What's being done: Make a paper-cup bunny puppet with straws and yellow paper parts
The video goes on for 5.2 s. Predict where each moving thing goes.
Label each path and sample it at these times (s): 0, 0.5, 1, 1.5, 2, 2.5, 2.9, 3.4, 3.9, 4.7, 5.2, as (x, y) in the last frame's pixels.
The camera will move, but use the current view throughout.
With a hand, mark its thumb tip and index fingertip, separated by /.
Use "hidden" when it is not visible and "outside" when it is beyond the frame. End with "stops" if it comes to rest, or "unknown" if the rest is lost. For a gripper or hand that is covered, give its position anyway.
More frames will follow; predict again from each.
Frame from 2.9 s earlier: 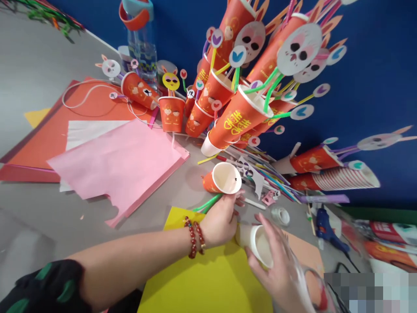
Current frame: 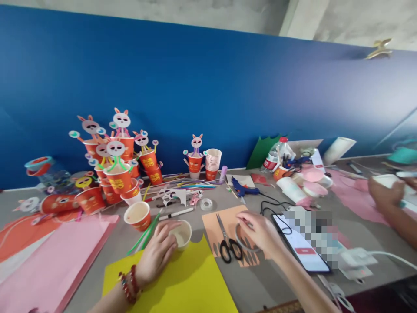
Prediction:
black and white pen: hidden hidden (167, 187) (185, 168) (203, 181) (204, 198) (209, 206) (211, 239) (192, 274) (188, 276) (195, 269)
right hand: (241, 218)/(236, 219) (176, 206)/(175, 207) (168, 193)/(169, 189) (189, 173)/(187, 174) (201, 181)/(201, 187) (202, 197)/(211, 206) (209, 212)/(204, 207) (200, 249)/(197, 258) (181, 264)/(179, 269) (183, 262)/(180, 268) (187, 262)/(182, 265)

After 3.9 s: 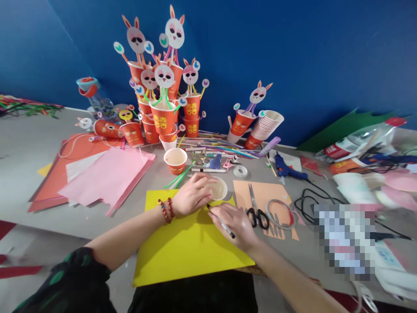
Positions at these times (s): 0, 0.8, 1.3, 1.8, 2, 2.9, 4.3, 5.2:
black and white pen: (223, 224) (216, 224) (225, 221) (233, 215) (237, 207) (238, 193) (237, 186) (207, 228)
right hand: (213, 214)/(209, 216) (213, 212)/(209, 215) (218, 213)/(212, 214) (223, 210)/(220, 211) (225, 206)/(223, 206) (229, 196)/(226, 195) (230, 191)/(230, 192) (206, 213)/(203, 212)

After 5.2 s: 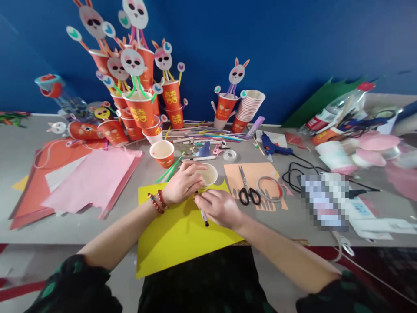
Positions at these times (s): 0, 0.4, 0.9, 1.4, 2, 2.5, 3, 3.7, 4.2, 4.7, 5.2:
black and white pen: (203, 213) (200, 209) (201, 210) (249, 173) (218, 148) (200, 147) (198, 148) (192, 149) hidden hidden hidden
right hand: (200, 200)/(198, 199) (199, 196)/(196, 195) (201, 197)/(198, 197) (234, 172)/(234, 176) (209, 152)/(212, 155) (193, 155)/(196, 157) (194, 160)/(195, 160) (190, 157)/(198, 163) unknown

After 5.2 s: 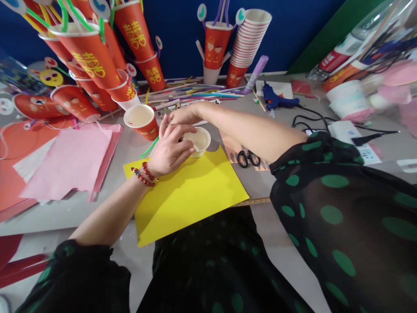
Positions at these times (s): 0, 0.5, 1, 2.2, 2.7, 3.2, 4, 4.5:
white paper cup: (199, 141) (199, 141) (199, 141) (199, 141) (198, 140) (172, 106) (256, 88) (255, 83)
black and white pen: hidden (172, 113) (189, 108) (225, 131) (252, 119) (252, 125) (269, 118) (250, 122)
left hand: (193, 149)/(193, 151) (193, 149)/(192, 152) (191, 149)/(191, 152) (191, 148)/(190, 153) (191, 150)/(192, 153) (156, 101)/(165, 105) (251, 98)/(260, 80) (197, 154)/(196, 136)
right hand: (168, 139)/(167, 138) (175, 127)/(182, 130) (187, 123)/(187, 127) (221, 132)/(218, 140) (258, 122)/(246, 112) (258, 129)/(246, 117) (261, 121)/(264, 107) (261, 122)/(258, 119)

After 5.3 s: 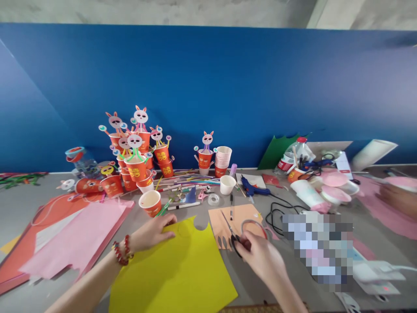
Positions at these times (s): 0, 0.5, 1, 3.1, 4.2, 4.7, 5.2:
yellow paper sheet: (175, 268) (180, 268) (196, 233) (192, 188) (192, 189) (201, 198) (206, 204)
black-handled scissors: (234, 236) (242, 235) hidden (200, 250) (199, 250) (201, 250) (204, 253)
left hand: (174, 232)/(176, 229) (181, 232)/(185, 224) (176, 216)/(176, 209) (173, 229)/(177, 221) (167, 229)/(173, 216) (172, 222)/(180, 233) (174, 219)/(172, 240)
right hand: (238, 241)/(243, 249) (240, 239)/(236, 238) unknown

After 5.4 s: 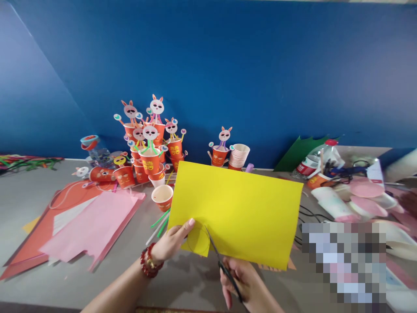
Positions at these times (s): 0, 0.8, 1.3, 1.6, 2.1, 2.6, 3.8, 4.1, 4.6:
yellow paper sheet: (233, 213) (243, 221) (247, 226) (248, 223) (245, 222) (242, 220) (237, 230) (234, 229) (235, 236)
black-handled scissors: (220, 259) (217, 263) (228, 272) (224, 265) (225, 265) (225, 262) (229, 263) (229, 262) (232, 261)
left hand: (193, 219)/(183, 240) (205, 235)/(207, 231) (210, 245)/(209, 248) (211, 248)/(216, 245) (210, 246)/(213, 250) (210, 244)/(210, 250) (210, 251)/(201, 256) (211, 252)/(196, 255) (209, 254)/(199, 256)
right hand: (219, 275)/(228, 282) (211, 275)/(211, 289) (228, 284)/(231, 298) (223, 280)/(227, 291) (226, 279)/(236, 292) (228, 277)/(238, 287) (226, 278)/(237, 286) (225, 275)/(237, 283) (228, 274)/(247, 280)

